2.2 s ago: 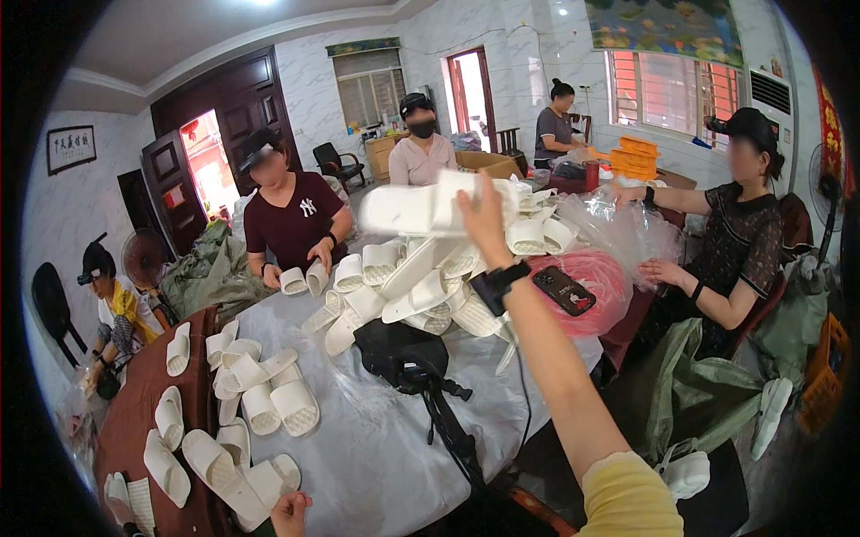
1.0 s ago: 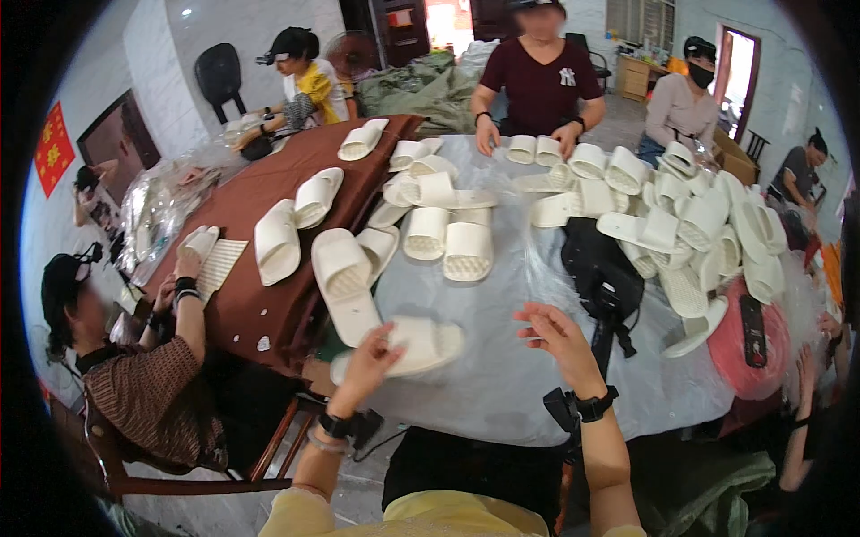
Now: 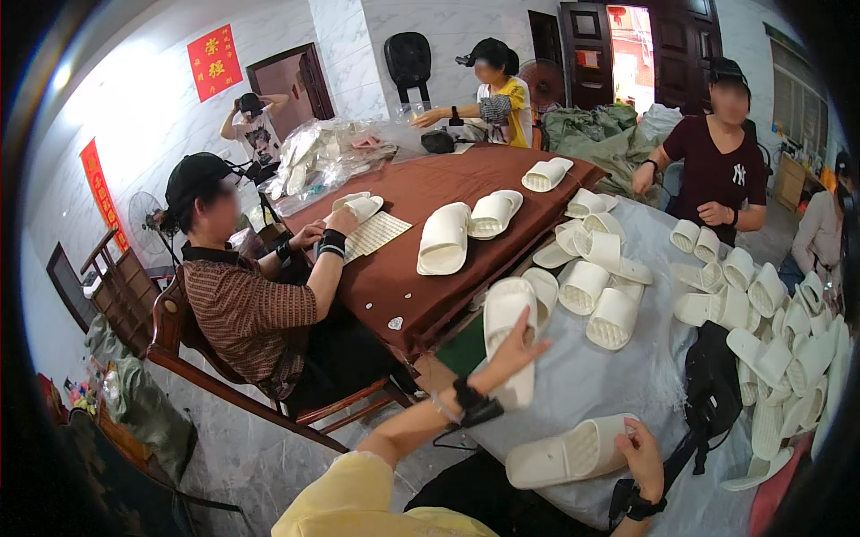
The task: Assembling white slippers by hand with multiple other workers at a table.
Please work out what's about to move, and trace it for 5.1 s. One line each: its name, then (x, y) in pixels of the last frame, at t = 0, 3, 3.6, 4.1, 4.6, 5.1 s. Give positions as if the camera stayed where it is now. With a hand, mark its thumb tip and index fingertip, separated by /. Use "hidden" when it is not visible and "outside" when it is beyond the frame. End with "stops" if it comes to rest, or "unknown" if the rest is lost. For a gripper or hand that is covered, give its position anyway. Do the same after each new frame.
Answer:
white slipper: (571, 451) (553, 352) (530, 256) stops
white slipper: (509, 338) (488, 311) stops
white slipper: (443, 238) (393, 296) (522, 469) (551, 430) (534, 442) (530, 469)
white slipper: hidden (440, 250) (593, 499) (601, 473) (599, 454) (581, 440)
left hand: (547, 344)/(526, 309) (390, 353)/(390, 328) (438, 482)/(489, 428) (517, 501)/(512, 450) (546, 464)/(563, 421) (553, 478)/(566, 451)
right hand: (618, 440)/(623, 424) (589, 369)/(606, 351) (659, 505)/(650, 492) (585, 532)/(603, 515) (597, 516)/(619, 494) (641, 504)/(649, 488)

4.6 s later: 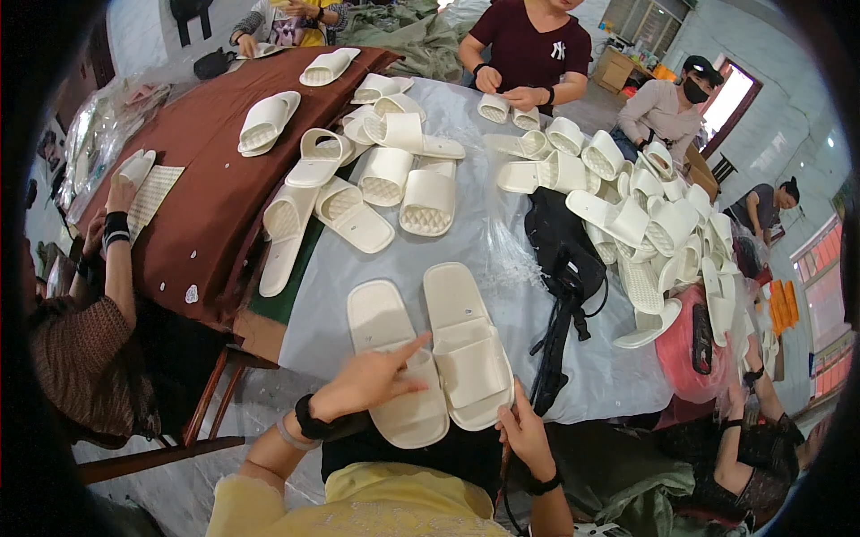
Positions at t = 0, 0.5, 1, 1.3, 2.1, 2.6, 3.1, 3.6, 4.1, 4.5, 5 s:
white slipper: (395, 362) (406, 396) (345, 350) (356, 354) (430, 340) (430, 340) (430, 340) (437, 334) (442, 324) (417, 346) (417, 346)
white slipper: (468, 345) (445, 342) (410, 377) (425, 371) (494, 374) stops
thin clear plastic tie: hidden hidden hidden (484, 326) (445, 397) (411, 454) (459, 445) (465, 288) (479, 278) (519, 291) (509, 335)
left hand: (421, 383)/(415, 330) (438, 400)/(434, 363) (378, 378)/(377, 343) (393, 369)/(402, 345) (382, 437)/(394, 436) (365, 390)/(395, 390) (402, 412)/(414, 417) (445, 324)/(448, 327) (468, 319)/(466, 313) (488, 308)/(496, 295) (518, 307)/(519, 306)
right hand: (503, 411)/(512, 382) (543, 387)/(542, 368) (465, 285)/(473, 284) (484, 337)/(489, 337) (573, 449)/(568, 455) (476, 513)/(476, 509) (572, 395)/(560, 409) (478, 263)/(482, 253) (481, 254)/(480, 249) (529, 286)/(520, 277) (496, 378)/(486, 372)

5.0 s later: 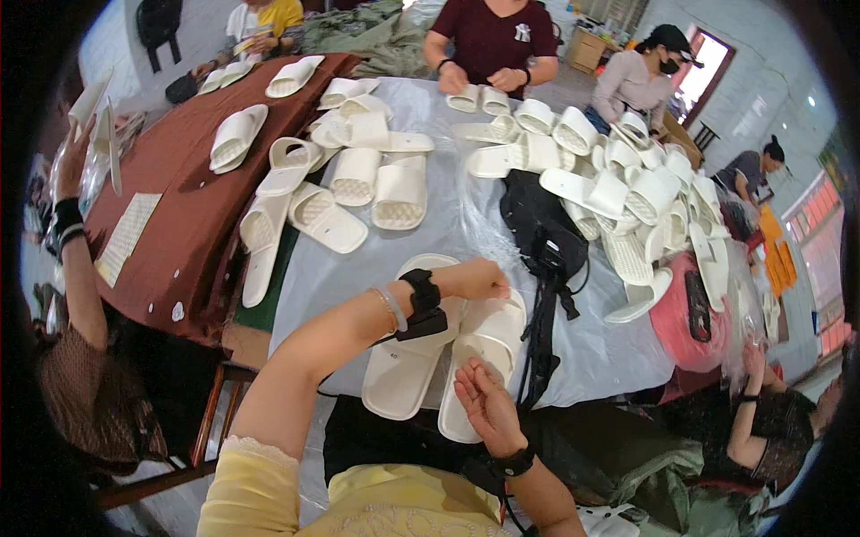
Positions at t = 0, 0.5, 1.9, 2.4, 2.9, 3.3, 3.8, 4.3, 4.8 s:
thin clear plastic tie: (494, 322) hidden hidden hidden hidden hidden (478, 273) stops
left hand: (500, 293)/(502, 292) (473, 321)/(482, 321) (441, 259)/(444, 256) (478, 250)/(480, 240) (465, 238)/(467, 232) (467, 263)/(473, 257) (468, 277)/(470, 276) stops
right hand: (485, 368)/(474, 362) (474, 351)/(472, 345) (456, 276)/(452, 273) (499, 271)/(508, 253) (503, 260)/(507, 240) (505, 267)/(501, 260) (499, 271)/(491, 264) (493, 273)/(486, 266) (491, 275)/(484, 267)

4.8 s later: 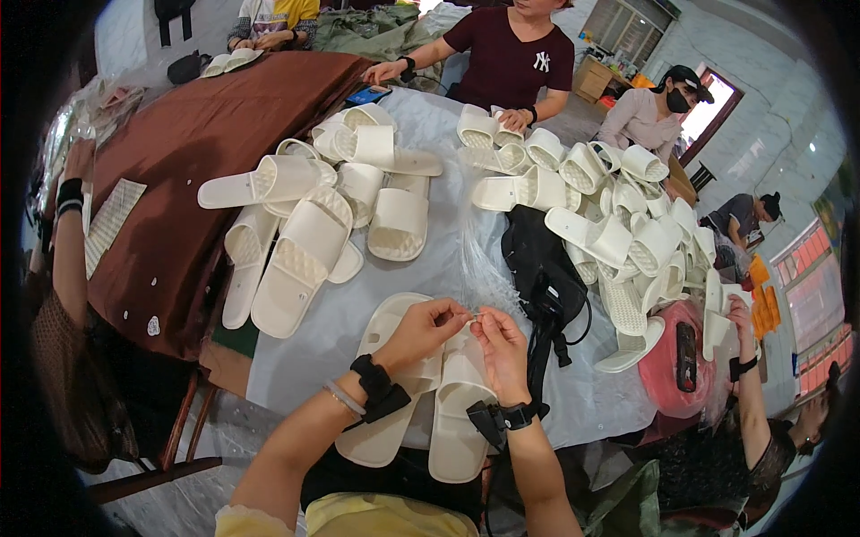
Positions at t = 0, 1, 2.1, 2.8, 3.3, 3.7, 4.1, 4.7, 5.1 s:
thin clear plastic tie: (474, 317) (469, 316) (471, 318) (468, 318) (460, 315) (455, 316) (465, 312) (455, 316) (455, 315)
left hand: (464, 319)/(465, 320) (460, 315)/(461, 317) (463, 321)/(463, 322) (463, 320)/(462, 322) (450, 315)/(447, 319) stops
right hand: (489, 319)/(482, 310) (479, 319)/(473, 316) (482, 319)/(476, 319) (478, 322)/(473, 319) (466, 315)/(461, 310) (461, 316)/(456, 312) (474, 318)/(468, 312) (461, 317)/(456, 313) (463, 319)/(457, 314)

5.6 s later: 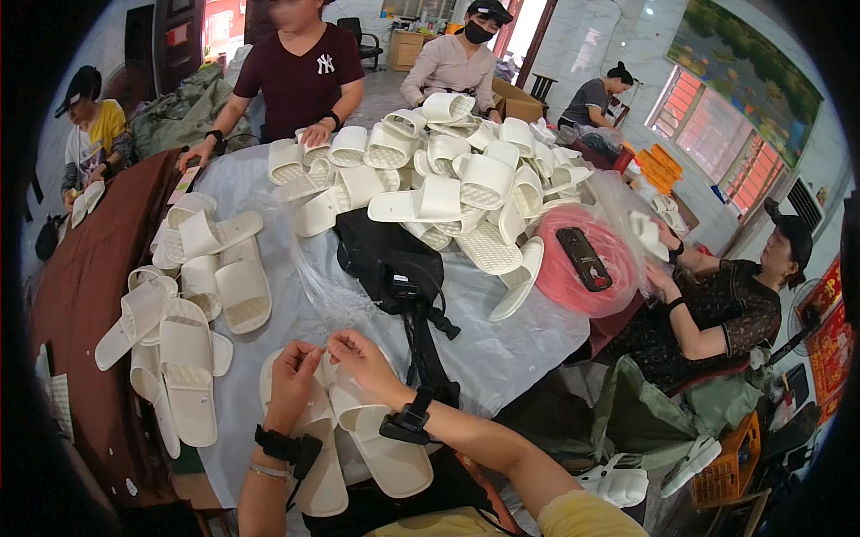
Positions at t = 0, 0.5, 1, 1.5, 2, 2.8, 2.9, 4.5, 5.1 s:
thin clear plastic tie: (325, 349) (323, 348) (312, 347) (312, 346) (311, 346) (313, 350) (314, 348) (325, 354) (309, 372)
left hand: (316, 352)/(318, 355) (315, 353)/(318, 357) (306, 353)/(309, 358) (303, 349)/(305, 356) (303, 350)/(306, 355) (308, 353)/(310, 360) (307, 353)/(309, 359) (320, 359)/(323, 361) (260, 357)/(258, 350)
right hand: (331, 346)/(326, 345) (330, 346)/(326, 344) (319, 347)/(319, 345) (319, 344)/(319, 343) (319, 346)/(319, 346) (323, 348)/(321, 347) (321, 349)/(319, 348) (331, 355)/(330, 352) (314, 373)/(320, 367)

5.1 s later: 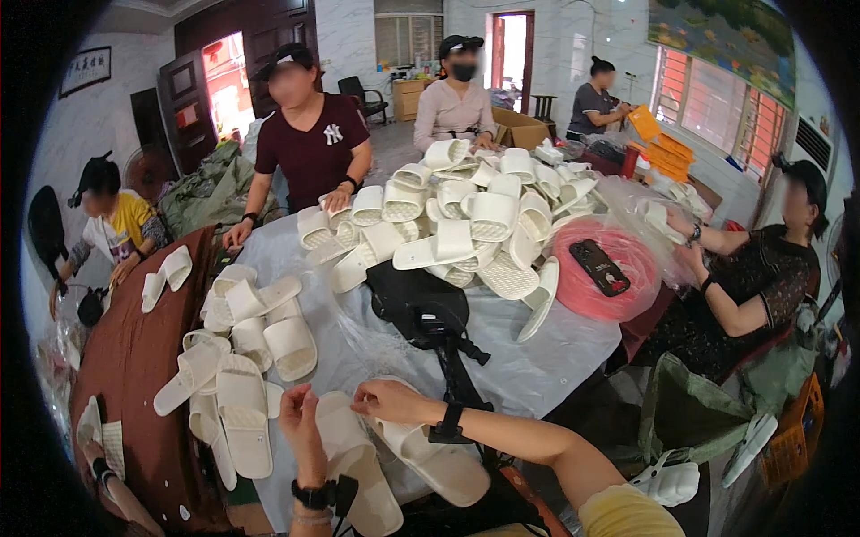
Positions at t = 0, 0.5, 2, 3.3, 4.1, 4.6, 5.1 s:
white slipper: (211, 436) (211, 436) (211, 436) (304, 481) (248, 470) (229, 462) (229, 462)
white slipper: (270, 399) (270, 399) (270, 399) (270, 399) (270, 399) (269, 432) (264, 447)
white slipper: (355, 463) (477, 156) hidden hidden hidden hidden hidden
white slipper: (425, 450) (494, 139) hidden hidden hidden hidden hidden
white slipper: (189, 375) (189, 375) (189, 375) (189, 375) (244, 335) (404, 455) (355, 495)
white slipper: (243, 415) (243, 415) (243, 407) (286, 426) (238, 283) (466, 414) (410, 467)
left hand: (306, 395)/(305, 389) (278, 437)/(276, 434) (264, 436)/(212, 428) (322, 490)/(288, 473) (274, 473)/(256, 454) (324, 461)/(314, 443) (305, 506)/(286, 491)
right hand: (356, 406)/(363, 402) (572, 118)/(559, 125) (481, 479)/(463, 483) (420, 495)/(400, 482) (260, 279)/(261, 232) (468, 382)/(444, 357) (414, 442)/(399, 401)

